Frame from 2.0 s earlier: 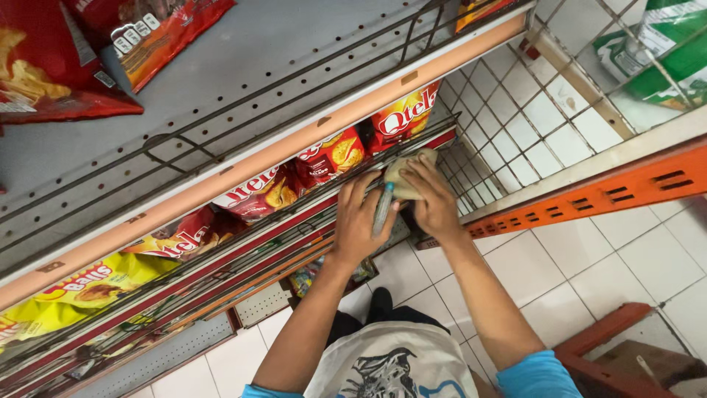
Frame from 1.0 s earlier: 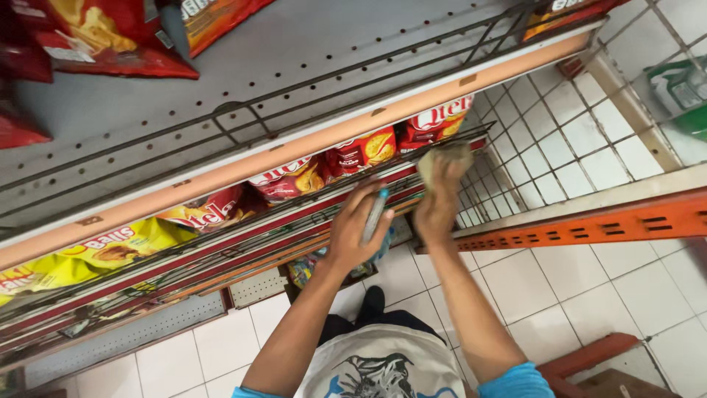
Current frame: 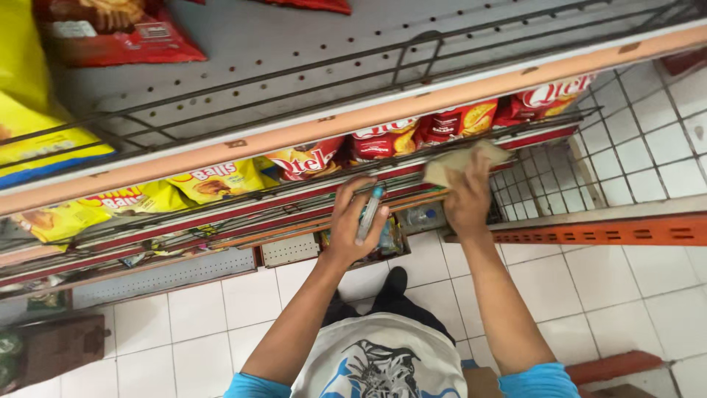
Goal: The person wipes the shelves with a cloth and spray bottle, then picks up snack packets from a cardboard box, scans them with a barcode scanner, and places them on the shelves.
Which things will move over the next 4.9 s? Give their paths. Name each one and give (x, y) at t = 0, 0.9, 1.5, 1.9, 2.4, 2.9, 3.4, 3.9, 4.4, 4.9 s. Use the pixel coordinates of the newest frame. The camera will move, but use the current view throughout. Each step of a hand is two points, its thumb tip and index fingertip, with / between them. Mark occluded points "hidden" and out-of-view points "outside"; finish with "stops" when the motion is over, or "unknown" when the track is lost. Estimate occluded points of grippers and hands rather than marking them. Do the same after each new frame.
beige cloth: (462, 164) (404, 182) (334, 195) (376, 173) (246, 220) (43, 271) (146, 224) (319, 201) (544, 233) (571, 170)
blue spray bottle: (370, 218) (323, 236) (268, 242) (279, 240) (198, 275) (87, 316) (150, 274) (288, 252) (485, 236) (462, 193)
left hand: (386, 207)/(381, 194) (336, 210)/(331, 208) (273, 225)/(270, 215) (285, 224)/(285, 205) (194, 256)/(192, 241) (75, 298)/(80, 286) (141, 257)/(138, 245) (295, 235)/(299, 222) (519, 230)/(517, 216) (486, 185)/(481, 166)
right hand: (457, 181)/(448, 164) (416, 198)/(398, 182) (342, 212)/(333, 193) (362, 190)/(372, 164) (242, 241)/(226, 220) (74, 295)/(29, 289) (163, 248)/(126, 229) (337, 226)/(312, 210) (560, 245)/(556, 231) (572, 181)/(570, 162)

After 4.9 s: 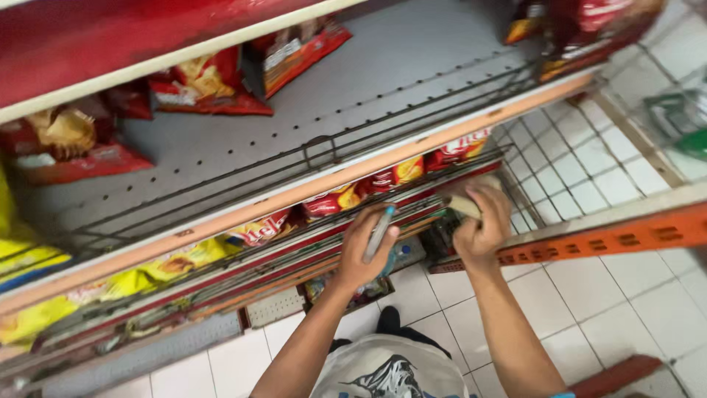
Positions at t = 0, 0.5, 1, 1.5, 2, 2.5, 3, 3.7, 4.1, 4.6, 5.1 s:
beige cloth: (468, 199) (435, 200) (457, 262) (435, 347) outside outside outside outside outside stops
blue spray bottle: (380, 239) (376, 239) (401, 289) (417, 360) outside outside outside hidden hidden hidden hidden
left hand: (398, 228)/(392, 212) (390, 230)/(382, 214) (417, 277)/(418, 265) (441, 351)/(449, 347) outside outside outside outside outside outside outside
right hand: (473, 208)/(465, 193) (428, 215)/(414, 207) (473, 265)/(475, 253) (464, 380)/(486, 371) outside outside outside outside outside outside outside

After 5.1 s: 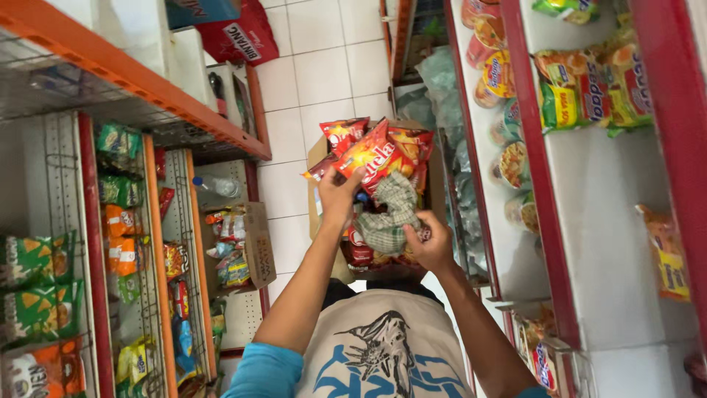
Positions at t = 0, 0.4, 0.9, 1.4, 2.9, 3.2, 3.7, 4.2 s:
green checkered cloth: (391, 213) (353, 230) (266, 268) (188, 346) (319, 294) (317, 305) (317, 305) hidden
black barcode scanner: (363, 201) (363, 201) (363, 201) (363, 201) (363, 201) (353, 231) (325, 239) (297, 287)
red Qtela balado snack packet: (373, 158) (331, 201) (284, 268) (273, 305) (306, 251) (302, 244) (282, 246) (200, 318)
left hand: (362, 169)/(353, 156) (317, 224)/(306, 207) (251, 302)/(240, 287) (199, 333)/(208, 310) (273, 301)/(249, 271) (281, 297)/(265, 272) (264, 300)/(242, 282) (174, 392)/(142, 383)
right hand: (406, 225)/(412, 219) (352, 237)/(355, 222) (267, 310)/(247, 295) (197, 359)/(180, 343) (322, 264)/(326, 251) (340, 260)/(353, 243) (309, 278)/(314, 266) (248, 368)/(238, 334)

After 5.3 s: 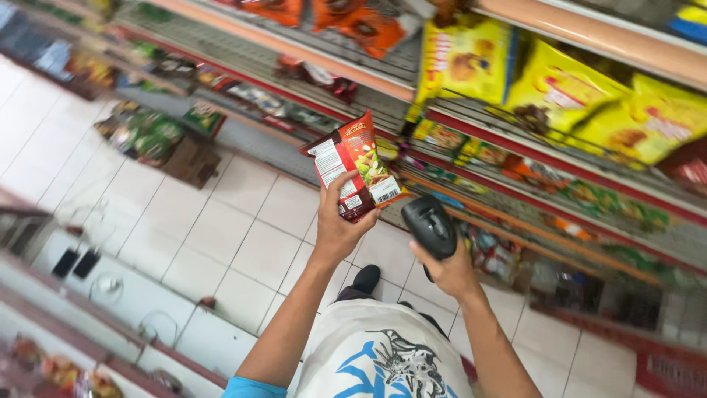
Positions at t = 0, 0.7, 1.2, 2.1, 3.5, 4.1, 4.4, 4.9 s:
black barcode scanner: (430, 229) (329, 227) (314, 226) (376, 206) outside outside outside outside
red Qtela balado snack packet: (353, 167) (268, 182) (251, 187) (348, 174) outside outside outside outside
left hand: (378, 211)/(354, 172) (284, 221)/(242, 193) (265, 223)/(220, 198) (322, 202)/(301, 158) outside outside outside outside
right hand: (414, 246)/(418, 236) (326, 250)/(338, 247) (312, 248)/(326, 245) (349, 223)/(362, 194) outside outside outside outside

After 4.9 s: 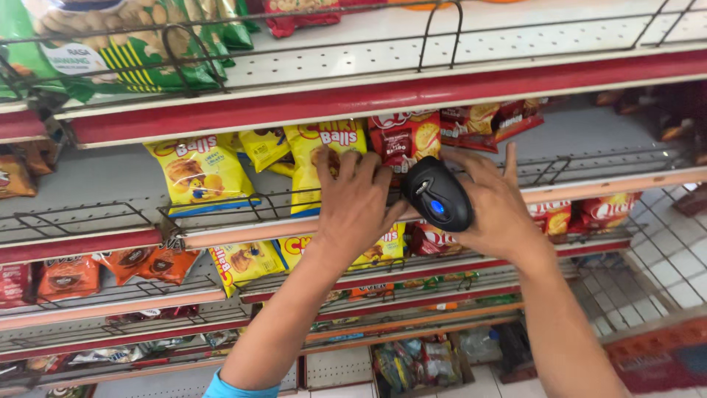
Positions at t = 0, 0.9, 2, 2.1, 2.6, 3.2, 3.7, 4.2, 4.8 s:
black barcode scanner: (437, 196) outside outside outside outside outside stops
red Qtela balado snack packet: (405, 139) (463, 126) stops
left hand: (405, 207)/(386, 175) outside outside outside outside outside outside outside outside
right hand: (436, 226)/(435, 181) outside outside outside outside outside outside outside outside

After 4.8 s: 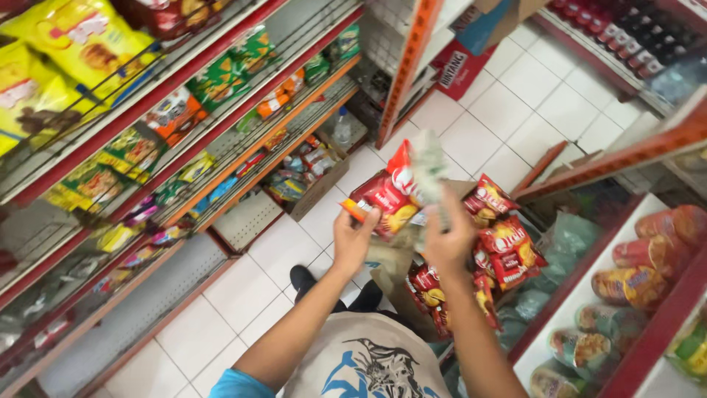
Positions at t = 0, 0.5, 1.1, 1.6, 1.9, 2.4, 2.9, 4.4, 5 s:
green checkered cloth: (428, 168) (319, 213) (161, 106) outside outside outside outside outside (254, 4)
red Qtela barbeque snack packet: (387, 193) (245, 169) (54, 33) outside outside outside outside outside outside
left hand: (375, 213)/(373, 211) (242, 196)/(240, 183) (65, 78)/(45, 45) outside outside outside outside outside (266, 50)/outside
right hand: (433, 207)/(442, 188) (331, 195)/(323, 189) (133, 92)/(139, 54) outside outside outside outside outside outside

